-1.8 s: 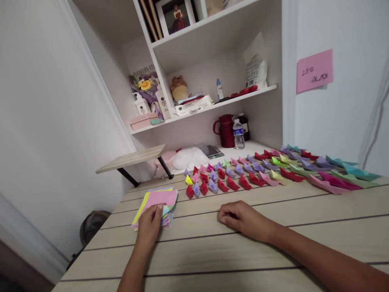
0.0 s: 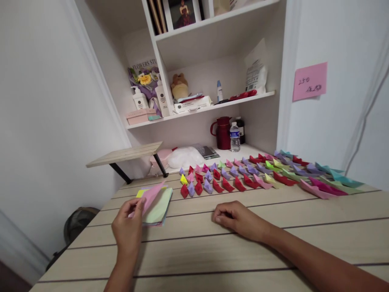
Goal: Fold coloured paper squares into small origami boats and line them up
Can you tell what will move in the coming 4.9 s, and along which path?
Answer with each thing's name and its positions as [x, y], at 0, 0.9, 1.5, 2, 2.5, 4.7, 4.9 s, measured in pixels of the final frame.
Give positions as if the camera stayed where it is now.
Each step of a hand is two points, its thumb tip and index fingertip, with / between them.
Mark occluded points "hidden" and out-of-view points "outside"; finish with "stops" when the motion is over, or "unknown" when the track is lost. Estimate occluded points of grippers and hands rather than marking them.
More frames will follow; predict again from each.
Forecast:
pink paper square: [149, 198] [228, 235] [222, 232] [249, 245] [283, 284] [282, 291] [278, 286]
left hand: [143, 199]/[142, 202] [202, 249]/[209, 231] [214, 258]/[219, 229] unknown
right hand: [217, 220]/[219, 226] [239, 182]/[233, 180] [222, 223]/[209, 213] [255, 271]/[241, 232] outside/[273, 269] outside/[317, 281] outside/[302, 290]

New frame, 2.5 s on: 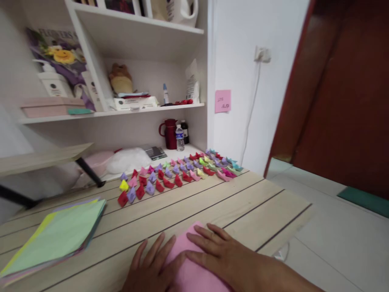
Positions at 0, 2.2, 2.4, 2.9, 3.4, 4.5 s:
pink paper square: [193, 264] [192, 270] [190, 268] outside [185, 255] [195, 291]
left hand: [177, 282]/[186, 256] outside outside/[186, 285] outside/[177, 289] [161, 291]/[150, 262] outside
right hand: outside/[186, 256] outside/[210, 251] outside/[203, 262] outside/[206, 264] [203, 247]/[198, 220] outside/[204, 277]

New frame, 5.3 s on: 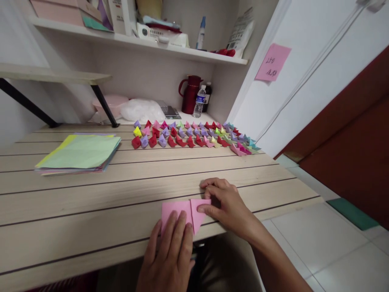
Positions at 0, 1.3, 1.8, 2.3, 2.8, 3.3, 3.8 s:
pink paper square: [185, 214] [188, 220] [217, 240] [210, 233] [198, 218] [198, 224] [191, 223]
right hand: [198, 207]/[206, 204] [212, 232]/[200, 217] [223, 222]/[227, 226] [187, 214]/[189, 212] [212, 244]/[190, 202] [217, 238]/[203, 228] [208, 225]/[202, 227]

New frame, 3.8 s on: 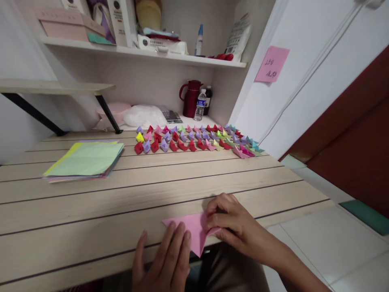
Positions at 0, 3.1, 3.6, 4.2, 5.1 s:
pink paper square: [194, 230] [192, 213] [191, 213] [191, 214] [182, 205]
left hand: [185, 255]/[193, 237] [185, 253]/[195, 228] [185, 253]/[195, 228] [184, 253]/[195, 228] [168, 191]/[162, 200]
right hand: [211, 232]/[206, 234] [210, 257]/[194, 231] [205, 263]/[194, 229] [236, 234]/[216, 210] [215, 152]/[212, 154]

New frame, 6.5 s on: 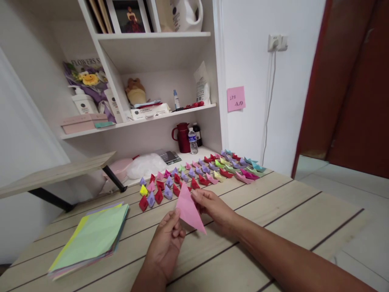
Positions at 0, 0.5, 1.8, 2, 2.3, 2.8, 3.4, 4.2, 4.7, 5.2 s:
pink paper square: [188, 208] [191, 211] [193, 214] [196, 215] [196, 216] [197, 215] [198, 225] [194, 222] [203, 234] [200, 224]
left hand: [182, 211]/[177, 220] [183, 210]/[178, 222] [185, 209]/[181, 223] [187, 210]/[184, 223] [188, 209]/[185, 225] [187, 208]/[190, 225] [185, 208]/[193, 215] [189, 212]/[189, 213] [197, 217]/[196, 214] [183, 213]/[180, 209]
right hand: [193, 193]/[191, 205] [195, 193]/[191, 199] [191, 210]/[188, 198] [193, 213]/[188, 194] [198, 218]/[187, 201] [188, 220]/[189, 208] [190, 222]/[189, 217] [201, 182]/[193, 189] [198, 223]/[201, 219] [198, 218]/[203, 215]

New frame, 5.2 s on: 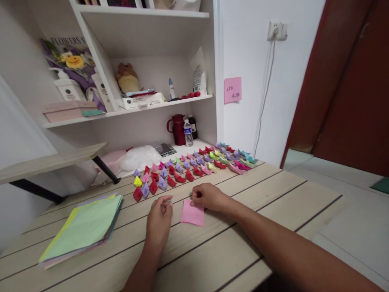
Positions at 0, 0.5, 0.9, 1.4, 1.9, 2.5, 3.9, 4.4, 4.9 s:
pink paper square: [193, 213] [196, 216] [196, 215] [196, 214] [197, 223] outside outside [229, 286] [226, 287]
left hand: [176, 203]/[174, 199] [188, 215]/[196, 207] [187, 219]/[197, 209] [188, 219]/[193, 206] [189, 225]/[194, 210] outside/[218, 269] outside/[206, 272] outside/[223, 277] unknown
right hand: [191, 207]/[196, 204] [194, 208]/[193, 196] [194, 207]/[193, 201] [192, 203]/[192, 199] [196, 210]/[189, 211] outside/[217, 271] [222, 274]/[235, 275] [242, 281]/[222, 252] outside/[229, 273]

